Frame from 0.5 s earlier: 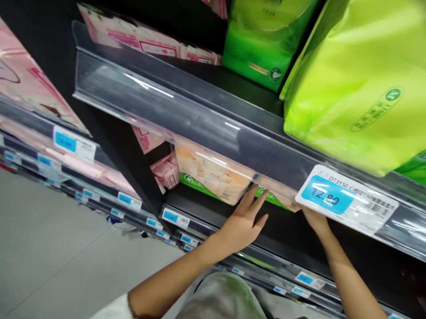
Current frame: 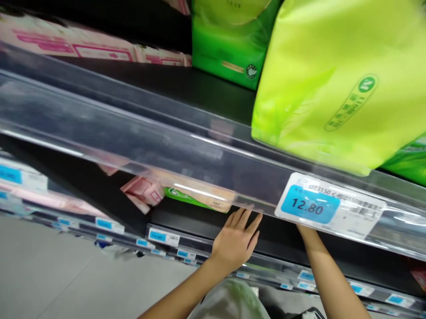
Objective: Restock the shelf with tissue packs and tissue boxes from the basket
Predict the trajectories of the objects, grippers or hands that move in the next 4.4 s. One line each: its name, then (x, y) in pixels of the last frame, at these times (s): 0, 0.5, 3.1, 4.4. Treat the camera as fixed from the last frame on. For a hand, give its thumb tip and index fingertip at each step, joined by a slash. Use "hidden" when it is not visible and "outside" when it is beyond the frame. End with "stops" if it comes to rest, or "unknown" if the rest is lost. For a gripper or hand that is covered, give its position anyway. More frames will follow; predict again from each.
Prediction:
left hand: (255, 231)/(261, 215) (252, 233)/(252, 217) outside outside

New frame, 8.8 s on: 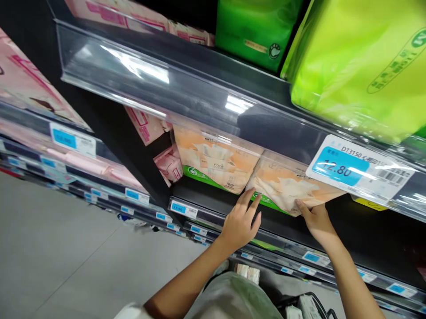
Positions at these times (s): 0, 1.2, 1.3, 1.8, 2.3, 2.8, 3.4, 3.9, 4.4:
peach and green tissue multipack: (292, 184) (263, 181) stops
left hand: (257, 212)/(262, 195) (260, 212)/(263, 206) (259, 213)/(263, 206) unknown
right hand: (295, 198)/(295, 193) (312, 234)/(306, 225) (312, 234)/(305, 225) (311, 238)/(304, 226) outside outside outside outside outside

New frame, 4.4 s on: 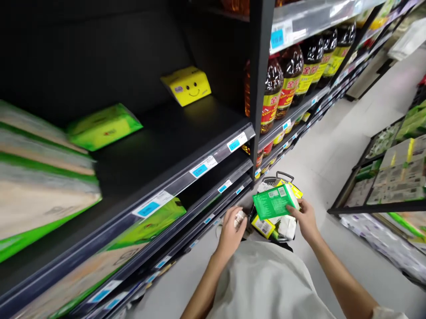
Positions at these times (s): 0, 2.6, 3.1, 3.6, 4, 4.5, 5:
small green tissue pack: (275, 202) (129, 120) (110, 104) (96, 104) (85, 112) stops
left hand: (243, 219)/(241, 209) (129, 284)/(166, 250) unknown
right hand: (286, 206)/(291, 205) (134, 109)/(157, 112) (101, 89)/(120, 91) (85, 103)/(103, 100) (178, 137)/(184, 129) (286, 227)/(289, 218) (284, 235)/(282, 217)

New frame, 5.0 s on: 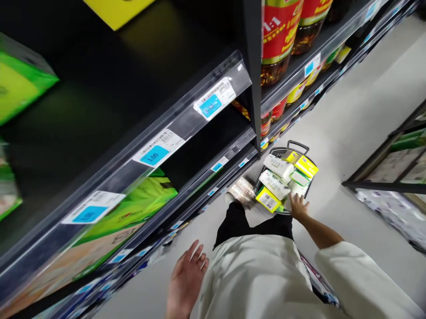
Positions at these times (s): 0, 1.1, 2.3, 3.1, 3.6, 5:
white floral face towel pack: (290, 203) (322, 219) (281, 195) (270, 215) (275, 216) (256, 242)
left hand: (192, 249)/(199, 238) (247, 209)/(253, 203) (221, 220)/(224, 193) (224, 229)/(222, 199) (204, 238)/(219, 206) (181, 235)/(203, 209)
right hand: (291, 211)/(291, 194) (323, 248)/(366, 232) (312, 224)/(306, 192) (305, 216)/(280, 217) (314, 225)/(293, 213) (296, 270)/(328, 214)

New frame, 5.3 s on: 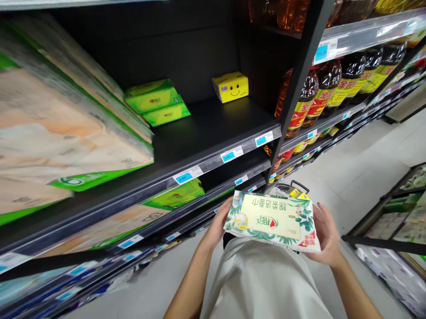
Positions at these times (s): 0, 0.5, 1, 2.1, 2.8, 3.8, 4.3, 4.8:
white floral face towel pack: (273, 220) (282, 201) (271, 194) (259, 215) (273, 211) (222, 162) (221, 159) (220, 156)
left hand: (232, 202)/(237, 197) (243, 201)/(252, 200) (264, 200)/(267, 196) (258, 212)/(257, 206) (258, 225)/(256, 197) (220, 167)/(213, 153) unknown
right hand: (297, 246)/(316, 207) (302, 220)/(320, 196) (274, 224)/(304, 204) (271, 212)/(269, 212) (274, 214)/(277, 217) (273, 214)/(272, 213) (294, 240)/(292, 239) (295, 240)/(294, 242)

